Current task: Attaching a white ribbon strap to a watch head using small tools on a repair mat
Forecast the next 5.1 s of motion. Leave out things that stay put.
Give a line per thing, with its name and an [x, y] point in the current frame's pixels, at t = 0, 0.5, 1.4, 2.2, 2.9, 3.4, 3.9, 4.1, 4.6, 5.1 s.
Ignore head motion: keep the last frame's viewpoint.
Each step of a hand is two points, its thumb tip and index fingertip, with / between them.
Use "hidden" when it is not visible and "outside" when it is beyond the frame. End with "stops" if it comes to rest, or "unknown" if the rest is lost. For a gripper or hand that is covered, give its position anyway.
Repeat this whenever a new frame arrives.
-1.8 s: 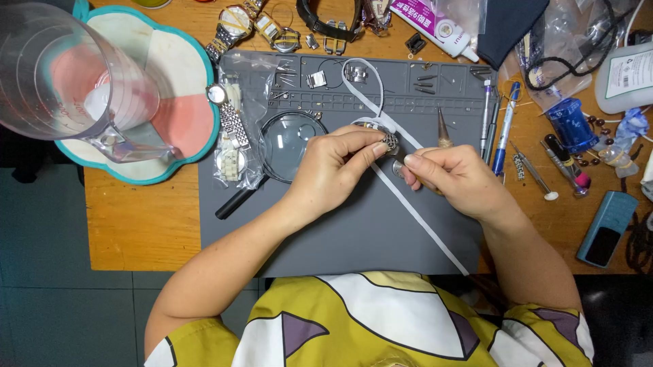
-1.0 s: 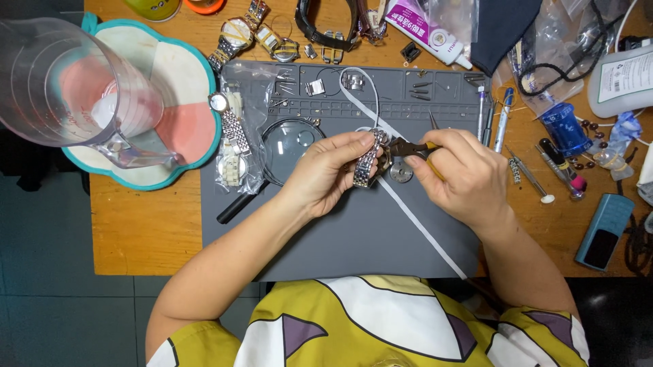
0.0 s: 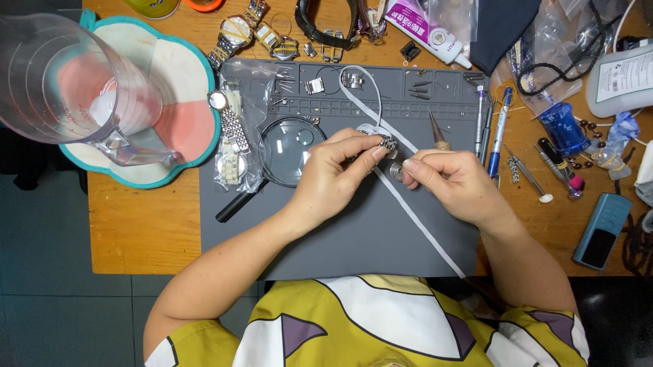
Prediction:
metal link wristwatch: [386, 147] [372, 153] [399, 193] [396, 189] [405, 189] [403, 189] [400, 188] [399, 188] [402, 184] [396, 194]
white ribbon strap: [386, 128] [389, 127] [406, 147] [404, 144] [403, 142] [404, 143] [404, 139] [403, 139] [407, 145] [405, 146]
yellow-handled nipper pliers: [418, 170] [476, 135] [534, 169] stops
small twine-wrapped hammer: [441, 142] [441, 142] [491, 184] [490, 217] [443, 216] [444, 213] [444, 211] [443, 209] [477, 209] [455, 191]
left hand: [383, 149]/[388, 139] [374, 144]/[381, 137] [390, 174]/[399, 168] [388, 175]/[396, 164] [387, 172]/[408, 165] [389, 172]/[410, 167] [390, 171]/[407, 163] [389, 172]/[406, 164] [404, 193]/[413, 168] [390, 186]/[392, 149]
right hand: [404, 159]/[410, 190] [478, 142]/[476, 163] [478, 183]/[492, 170] [510, 213]/[513, 200] [413, 191]/[420, 182] [413, 190]/[420, 182] [409, 190]/[419, 182] [406, 189]/[415, 183] [429, 180]/[433, 161] [412, 189]/[404, 176]

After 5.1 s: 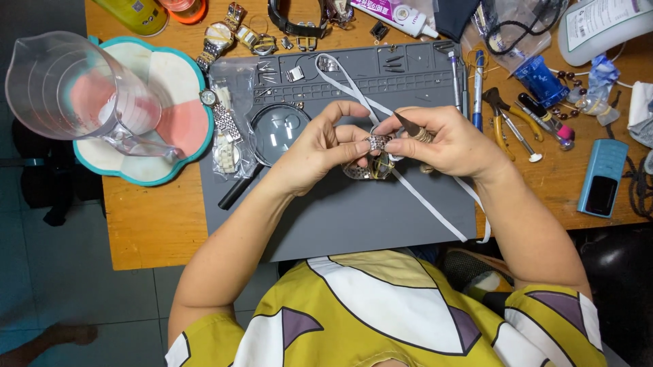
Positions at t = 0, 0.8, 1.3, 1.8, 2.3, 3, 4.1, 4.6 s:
metal link wristwatch: [374, 155] [376, 151] [378, 118] [387, 123] [381, 121] [375, 114] [380, 115] [375, 117]
white ribbon strap: [375, 108] [373, 108] [361, 98] [371, 104] [369, 104] [388, 110] [390, 101] [386, 101]
small twine-wrapped hammer: [419, 134] [424, 145] [401, 123] [422, 99] [400, 124] [528, 70] [431, 97] [396, 121]
left hand: [367, 147]/[367, 115] [371, 163]/[373, 116] [369, 139]/[372, 129] [381, 141]/[381, 135] [376, 145]/[373, 145] [375, 136]/[379, 129] [381, 143]/[382, 138] [378, 145]/[369, 147]
right hand: [388, 146]/[379, 136] [393, 157]/[376, 138] [399, 130]/[389, 117] [418, 101]/[416, 92] [401, 115]/[397, 114] [612, 36]/[523, 54] [422, 105]/[409, 99] [384, 129]/[389, 116]

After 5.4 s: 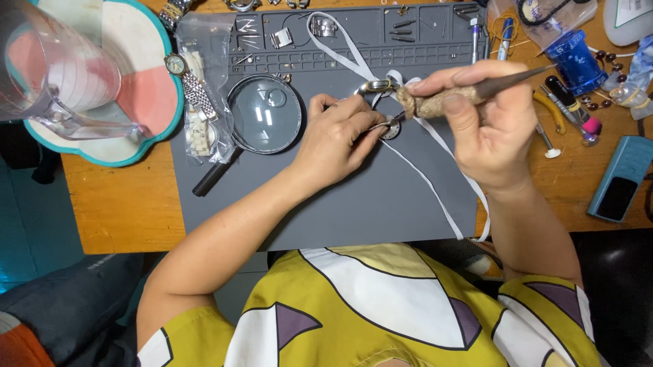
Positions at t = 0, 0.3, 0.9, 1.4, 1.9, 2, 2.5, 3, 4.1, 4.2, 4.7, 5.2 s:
metal link wristwatch: [380, 102] [360, 82] [385, 114] [387, 114] [366, 115] [362, 115] [371, 121] [374, 136] [389, 180] [387, 179] [384, 169] [394, 182]
white ribbon strap: [394, 80] [376, 77] [384, 82] [376, 79] [378, 80] [370, 76] [373, 77] [387, 83] [411, 98] [405, 96] [398, 92] [421, 99]
small twine-wrapped hammer: [459, 97] [518, 102] [441, 116] [437, 112] [443, 106] [451, 83] [439, 70] [464, 80] stops
left hand: [379, 128]/[379, 124] [346, 88]/[361, 81] [382, 129]/[380, 99] [386, 139]/[382, 98] [359, 105]/[369, 98] [349, 101]/[361, 96] [347, 107]/[363, 96] [355, 114]/[370, 111] [369, 143]/[365, 155] [364, 142]/[371, 149] [367, 137]/[375, 142] [359, 154]/[374, 156]
right hand: [449, 89]/[456, 77] [480, 77]/[496, 59] [402, 114]/[401, 106] [404, 99]/[401, 99] [414, 103]/[411, 83] [435, 86]/[440, 59] [435, 84]/[446, 66] [397, 121]/[393, 109] [402, 151]/[406, 137] [401, 152]/[399, 137] [401, 136]/[394, 127] [420, 155]/[417, 136]

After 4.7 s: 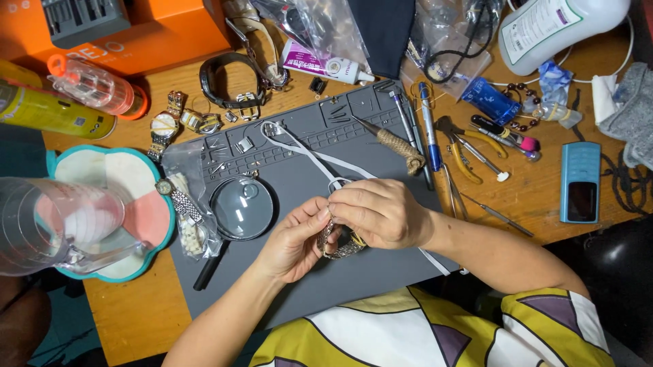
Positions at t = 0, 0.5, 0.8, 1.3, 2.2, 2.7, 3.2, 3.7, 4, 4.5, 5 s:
metal link wristwatch: [340, 240] [348, 251] [352, 248] [329, 201] [327, 204] [337, 215] [333, 210] [316, 191] [314, 195] [300, 194] [307, 196]
white ribbon strap: [335, 175] [353, 177] [353, 175] [328, 160] [323, 167] [338, 168] [328, 164] [309, 159] [306, 159] [298, 161] [308, 164]
yellow-handled nipper pliers: [465, 144] [465, 144] [465, 144] [465, 144] [465, 144] [465, 144] [465, 144] [461, 132] [510, 100] [373, 163] [343, 198]
left hand: [325, 212]/[335, 213] [321, 229]/[335, 227] [320, 232]/[334, 229] [311, 205]/[320, 179] [318, 201]/[325, 176] [325, 210]/[335, 187] [317, 206]/[324, 184] [303, 192]/[312, 171] [304, 199]/[311, 171] [294, 189]/[299, 168] [303, 193]/[306, 174]
right hand: [337, 217]/[329, 210] [350, 232]/[344, 218] [360, 229]/[346, 213] [353, 194]/[348, 180] [331, 201]/[326, 195] [336, 212]/[329, 207] [344, 211]/[335, 200] [452, 139]/[464, 137] [530, 92]/[506, 83] [379, 151]/[372, 168] [329, 194]/[354, 209]

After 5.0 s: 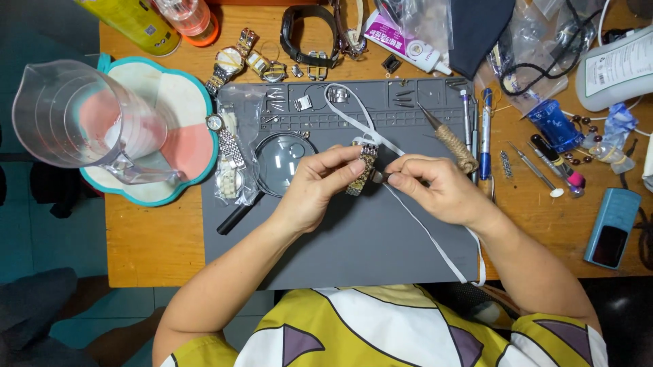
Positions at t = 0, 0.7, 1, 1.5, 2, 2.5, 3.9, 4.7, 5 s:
metal link wristwatch: [363, 169] [370, 170] [368, 171] [371, 176] [369, 162] [371, 183] [362, 171] [362, 169] [365, 174]
white ribbon strap: [373, 138] [376, 143] [376, 141] [384, 147] [373, 142] [382, 144] [370, 139] stops
yellow-handled nipper pliers: [400, 179] [401, 179] [400, 177] [397, 177] [398, 179] [404, 184] [408, 171] [416, 159] [413, 162]
left hand: [362, 165]/[367, 147] [363, 176]/[372, 154] [364, 172]/[368, 154] [368, 169]/[376, 155] [369, 176]/[374, 159] [369, 178]/[380, 164] [360, 165]/[364, 152] stops
right hand: [389, 172]/[407, 193] [394, 170]/[413, 194] [394, 169]/[413, 193] [394, 172]/[420, 196] [394, 176]/[420, 195] [398, 186]/[420, 192] [391, 179]/[420, 183] [397, 173]/[427, 177] [396, 176]/[424, 177]

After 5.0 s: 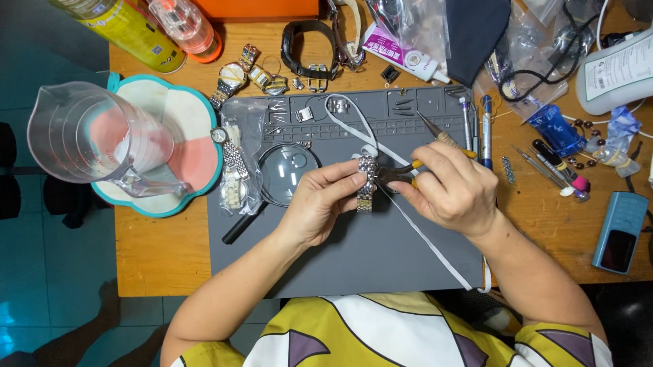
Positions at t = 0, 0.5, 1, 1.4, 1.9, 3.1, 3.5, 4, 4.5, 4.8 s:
left hand: [361, 177]/[365, 164] [364, 177]/[369, 165] [369, 183]/[371, 165] [372, 189]/[369, 159] [368, 178]/[368, 154] [369, 182]/[370, 163] [365, 181]/[361, 162] stops

